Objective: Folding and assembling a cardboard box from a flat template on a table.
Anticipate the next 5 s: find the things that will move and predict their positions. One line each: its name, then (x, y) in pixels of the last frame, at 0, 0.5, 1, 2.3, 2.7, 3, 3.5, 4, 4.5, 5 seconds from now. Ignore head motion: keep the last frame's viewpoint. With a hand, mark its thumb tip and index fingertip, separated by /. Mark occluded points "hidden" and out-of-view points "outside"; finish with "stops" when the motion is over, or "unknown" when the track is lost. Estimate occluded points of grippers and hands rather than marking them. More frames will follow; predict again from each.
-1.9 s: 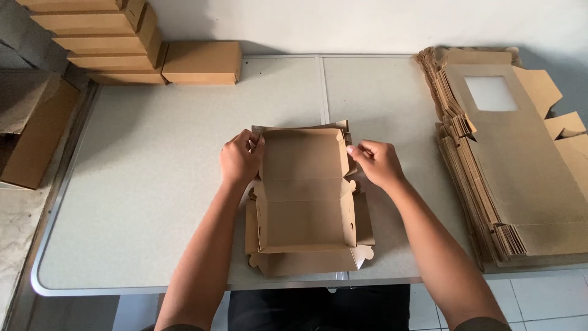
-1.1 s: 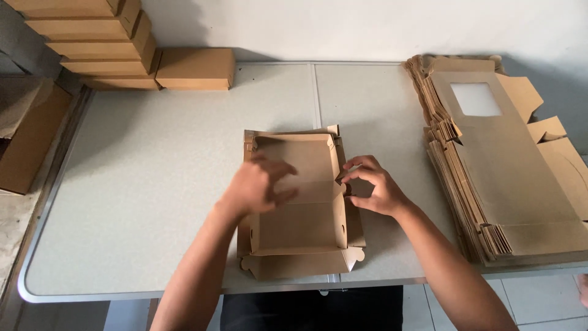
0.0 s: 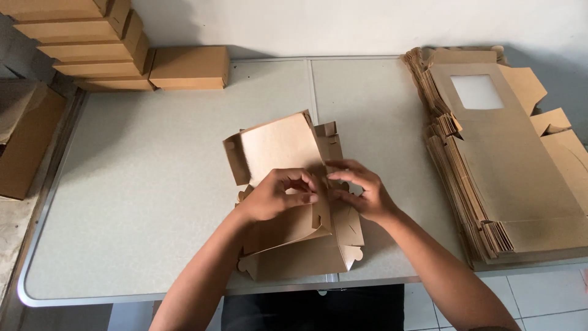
brown cardboard box with hinged lid: (283, 177) (285, 175) (283, 178) (282, 184) (290, 188) (292, 183) (296, 173) (277, 140) (260, 116) (266, 120)
left hand: (318, 203)/(318, 194) (311, 205)/(311, 194) (314, 205)/(314, 195) (328, 207)/(311, 204) (290, 185)/(288, 191) (211, 148)/(216, 144) (236, 144)/(253, 164) (217, 131)/(230, 146) (217, 138)/(216, 139) (245, 148)/(224, 134)
right hand: (331, 193)/(327, 176) (326, 191)/(321, 173) (334, 198)/(323, 184) (333, 195)/(320, 191) (342, 190)/(333, 187) (340, 183)/(332, 179) (346, 171)/(338, 167) (357, 163)/(347, 147) (349, 167)/(343, 151) (303, 165)/(300, 150)

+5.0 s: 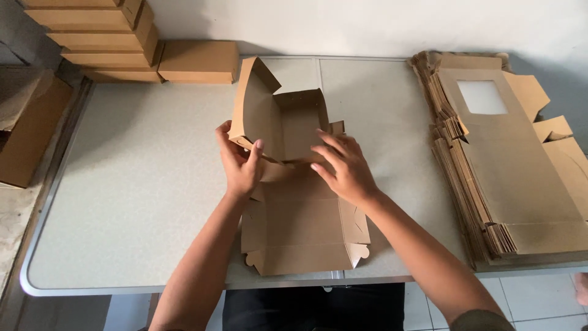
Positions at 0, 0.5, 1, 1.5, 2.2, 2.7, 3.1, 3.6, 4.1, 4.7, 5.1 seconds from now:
brown cardboard box with hinged lid: (278, 118) (293, 125) (308, 131) (309, 137) (317, 135) (303, 133) (298, 134) (294, 133) (296, 133) (302, 137) (297, 135)
left hand: (257, 144)/(236, 130) (300, 169)/(273, 137) (305, 169)/(310, 156) (307, 173)/(315, 164) (308, 172)/(313, 152) (298, 162)/(297, 139) (294, 161)/(291, 134) (291, 168)/(290, 144) (292, 169)/(293, 151) (313, 181)/(299, 150) (306, 174)/(286, 147)
right hand: (314, 163)/(312, 148) (322, 153)/(322, 149) (328, 160)/(325, 151) (334, 167)/(326, 156) (324, 174)/(315, 162) (314, 169)/(329, 142) (310, 173)/(320, 150) (316, 178)/(319, 151) (316, 175)/(321, 149) (311, 178)/(321, 146) (310, 181)/(324, 144)

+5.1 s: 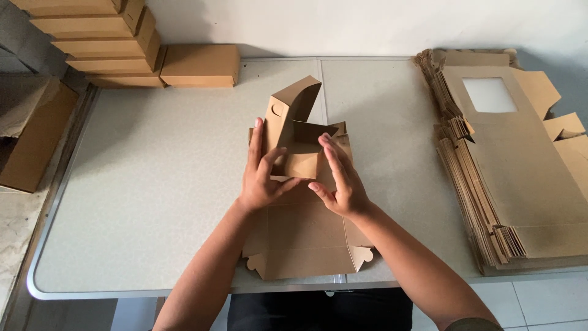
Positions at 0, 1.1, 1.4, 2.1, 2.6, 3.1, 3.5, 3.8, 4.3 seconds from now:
brown cardboard box with hinged lid: (295, 136) (300, 127) (304, 126) (311, 133) (305, 132) (314, 133) stops
left hand: (305, 175)/(284, 148) (276, 159)/(253, 130) (270, 162)/(250, 135) (274, 155)/(260, 122) (261, 158)/(260, 118) (276, 148)/(273, 119) (281, 146)/(272, 119) (281, 147)/(273, 119) (271, 143)/(274, 122)
right hand: (309, 183)/(322, 145) (339, 158)/(352, 125) (343, 166)/(356, 131) (351, 157)/(358, 128) (349, 162)/(348, 132) (356, 148)/(352, 130) (359, 152)/(354, 146) (358, 150)/(352, 147) (356, 140)/(352, 135)

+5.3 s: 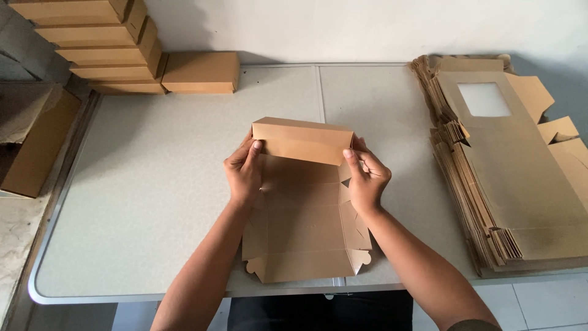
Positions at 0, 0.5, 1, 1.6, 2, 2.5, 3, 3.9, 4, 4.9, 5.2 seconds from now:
brown cardboard box with hinged lid: (303, 142) (281, 148) (290, 148) (291, 152) (289, 153) (303, 125) (282, 139) (194, 67) (194, 64) (195, 58) (194, 57)
left hand: (261, 142)/(262, 135) (231, 139)/(243, 141) (234, 149)/(238, 126) (242, 163)/(240, 136) (248, 159)/(244, 129) (258, 144)/(252, 143) (257, 154)/(255, 149) (262, 149)/(253, 149) stops
right hand: (346, 150)/(344, 152) (309, 177)/(340, 154) (326, 166)/(350, 143) (327, 169)/(344, 139) (321, 171)/(339, 145) (331, 158)/(355, 136) (316, 158)/(332, 129) (232, 94)/(219, 70) (230, 89)/(220, 67) (233, 85)/(222, 61) (244, 95)/(233, 61)

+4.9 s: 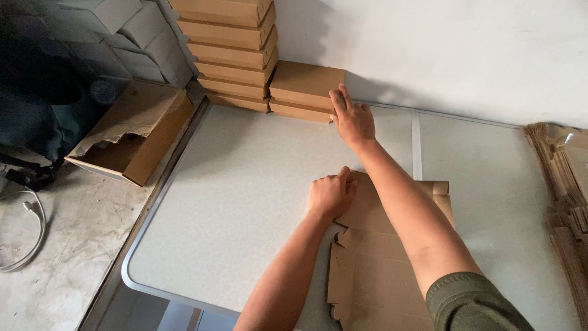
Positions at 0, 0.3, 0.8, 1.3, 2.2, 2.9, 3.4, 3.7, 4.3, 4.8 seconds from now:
left hand: (354, 185)/(345, 184) (354, 186)/(346, 184) (353, 185)/(345, 181) (353, 184)/(346, 171) (349, 182)/(349, 174) (354, 184)/(346, 181) stops
right hand: (335, 116)/(332, 93) (350, 129)/(352, 96) (435, 218)/(432, 204) (435, 213)/(439, 191) (437, 209)/(439, 196) (449, 204)/(449, 195) (449, 204)/(450, 203) stops

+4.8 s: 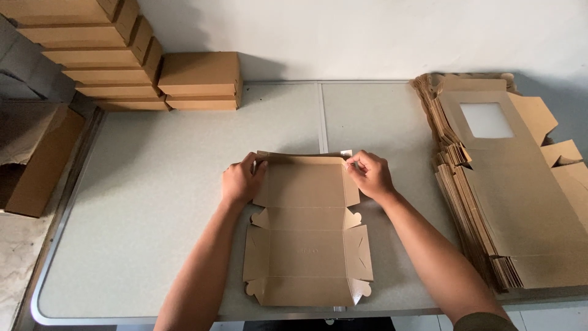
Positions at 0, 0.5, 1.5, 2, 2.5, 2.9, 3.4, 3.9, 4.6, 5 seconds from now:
left hand: (265, 167)/(261, 163) (265, 167)/(262, 163) (258, 161)/(259, 161) (262, 162)/(258, 161) (254, 160)/(262, 159) (264, 166)/(266, 158) (272, 165)/(271, 157) (266, 158)/(269, 165) (271, 162)/(273, 168) (270, 160)/(274, 158)
right hand: (349, 166)/(350, 164) (348, 165)/(348, 161) (348, 159)/(350, 157) (351, 157)/(353, 158) (364, 156)/(345, 156) (358, 159)/(342, 150) (353, 161)/(341, 148) (345, 166)/(340, 157) stops

